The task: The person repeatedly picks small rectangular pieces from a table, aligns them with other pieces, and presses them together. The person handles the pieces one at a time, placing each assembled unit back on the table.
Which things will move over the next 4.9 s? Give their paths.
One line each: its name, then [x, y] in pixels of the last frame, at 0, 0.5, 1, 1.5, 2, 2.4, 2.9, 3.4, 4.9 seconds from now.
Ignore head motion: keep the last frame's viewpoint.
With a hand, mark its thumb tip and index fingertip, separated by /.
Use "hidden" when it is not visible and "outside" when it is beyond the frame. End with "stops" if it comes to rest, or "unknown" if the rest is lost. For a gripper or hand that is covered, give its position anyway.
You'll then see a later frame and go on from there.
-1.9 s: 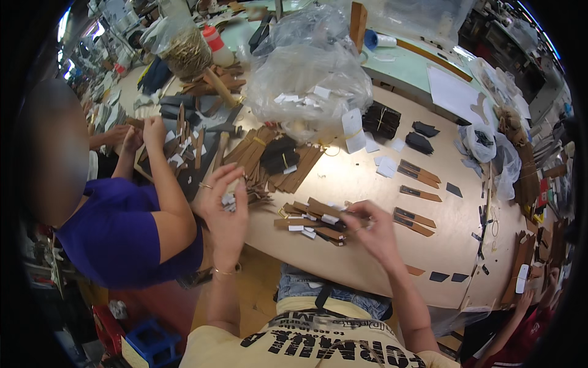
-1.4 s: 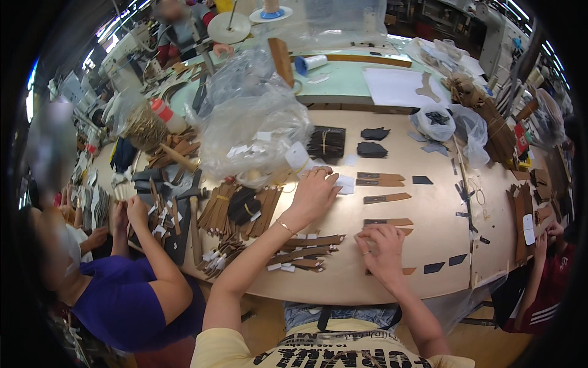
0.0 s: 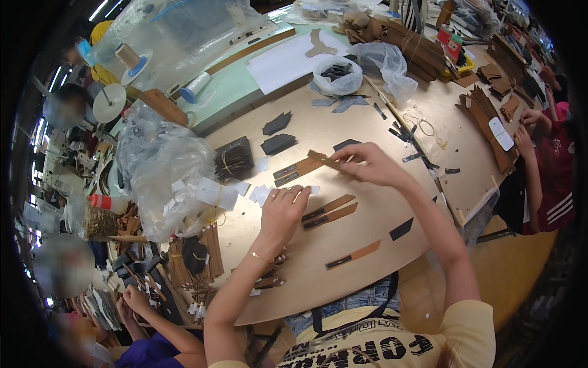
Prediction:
brown leather strap: [333, 164] [366, 198] [346, 213] [385, 221] [385, 207] stops
black angled patch: [401, 230] [401, 230] [398, 232] [386, 200] [386, 200] [386, 200] [386, 200] [386, 200] [391, 199]
left hand: [299, 201]/[305, 190] [345, 204]/[345, 178] [333, 220]/[330, 215] [378, 223]/[378, 218] [375, 214]/[373, 210] [372, 214]/[371, 213] [371, 212]/[370, 212] [373, 212]/[373, 208] [374, 226]/[377, 210]
right hand: [344, 168]/[333, 161] [378, 200]/[361, 184] [402, 236]/[405, 223] [409, 193]/[402, 184] [395, 202]/[393, 183] [393, 201]/[399, 184] [393, 198]/[399, 181] [393, 200]/[400, 185] [406, 198]/[417, 183]

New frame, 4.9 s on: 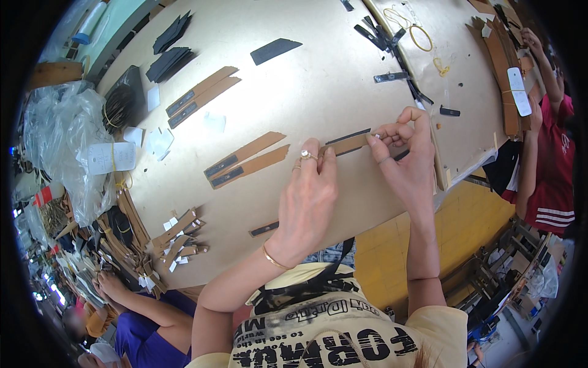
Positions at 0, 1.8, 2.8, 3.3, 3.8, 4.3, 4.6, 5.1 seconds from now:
brown leather strap: [342, 147] [319, 161] [324, 160] [335, 159] [347, 156] [345, 158] [334, 163] [325, 167]
small white paper slip: [214, 122] [214, 122] [214, 122] [285, 143] [332, 149] [334, 152] [331, 144] [325, 147]
left hand: [320, 174]/[327, 151] [321, 169]/[324, 140] [273, 147]/[269, 127] [271, 153]/[281, 139] [311, 161]/[323, 144] [316, 156]/[327, 141] [315, 163]/[324, 150] [282, 346]/outside
right hand: [375, 137]/[395, 119] [361, 136]/[356, 120] [360, 133]/[355, 120] [356, 136]/[351, 120] [354, 137]/[349, 120] [352, 137]/[351, 116] [345, 157]/[344, 133] [345, 162]/[337, 142]

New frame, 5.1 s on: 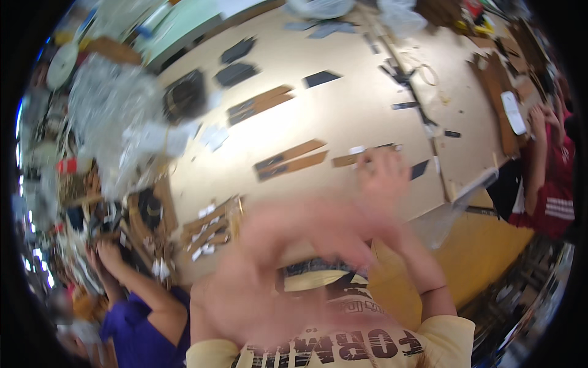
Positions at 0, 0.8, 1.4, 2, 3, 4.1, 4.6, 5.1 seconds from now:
brown leather strap: [358, 158] [215, 230] stops
small white paper slip: [356, 150] [249, 205] [176, 243] hidden hidden hidden hidden hidden
brown leather strap: [262, 109] [262, 109] [262, 109] [262, 109] [315, 160] [392, 189] [389, 184] [389, 183]
small white paper slip: hidden hidden [221, 140] [238, 142] stops
left hand: [326, 279]/[359, 283] outside [168, 267]/[165, 264] [224, 187]/[222, 170] [294, 167]/[297, 157] [378, 194]/[374, 192] [374, 188]/[372, 185] [374, 187]/[374, 182]
right hand: [368, 174]/[362, 156] [271, 219]/[269, 203] [245, 136]/[229, 126] [263, 147]/[253, 130] [338, 170]/[342, 126] [402, 183]/[423, 148] [401, 177]/[417, 144] [401, 176]/[416, 145]

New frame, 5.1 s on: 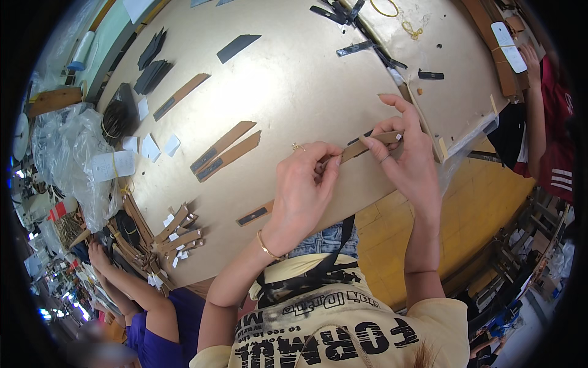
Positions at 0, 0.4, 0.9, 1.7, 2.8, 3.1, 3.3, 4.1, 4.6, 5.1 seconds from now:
brown leather strap: [355, 150] [358, 148] [358, 148] [358, 148] [334, 150] [330, 149] [331, 150] [333, 148] [332, 148] [337, 148]
black angled patch: [360, 138] [360, 138] [360, 138] [369, 136] [354, 141] [342, 142] [344, 143] [351, 141] stops
left hand: [335, 159]/[336, 152] [335, 167]/[346, 150] [333, 181]/[344, 148] [333, 181]/[344, 148] [304, 146]/[307, 137] [301, 162]/[316, 147] [304, 168]/[317, 153] [301, 167]/[323, 150] [309, 157]/[306, 145] [322, 156]/[324, 145]
right hand: [369, 140]/[382, 97] [369, 139]/[382, 99] [370, 142]/[384, 105] [387, 135]/[410, 100] [371, 173]/[365, 127] [369, 171]/[354, 131] [369, 172]/[351, 137] [352, 173]/[340, 156] [339, 177]/[336, 150] [339, 160]/[345, 155]

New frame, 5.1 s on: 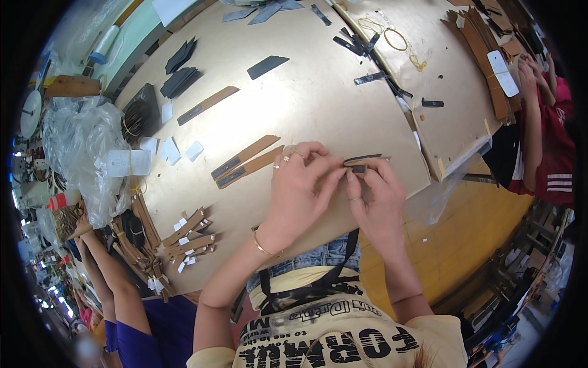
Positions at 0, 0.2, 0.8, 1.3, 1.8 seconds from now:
brown leather strap: [349, 166] [351, 167] [352, 169] [361, 165] [356, 163]
left hand: [336, 172]/[338, 162] [337, 175]/[338, 164] [339, 172]/[338, 166] [343, 165]/[340, 161] [201, 161]/[197, 152]
right hand: [351, 177]/[356, 172] [352, 179]/[358, 174] [355, 180]/[356, 171] [372, 170]/[371, 164] [378, 172]/[378, 170]

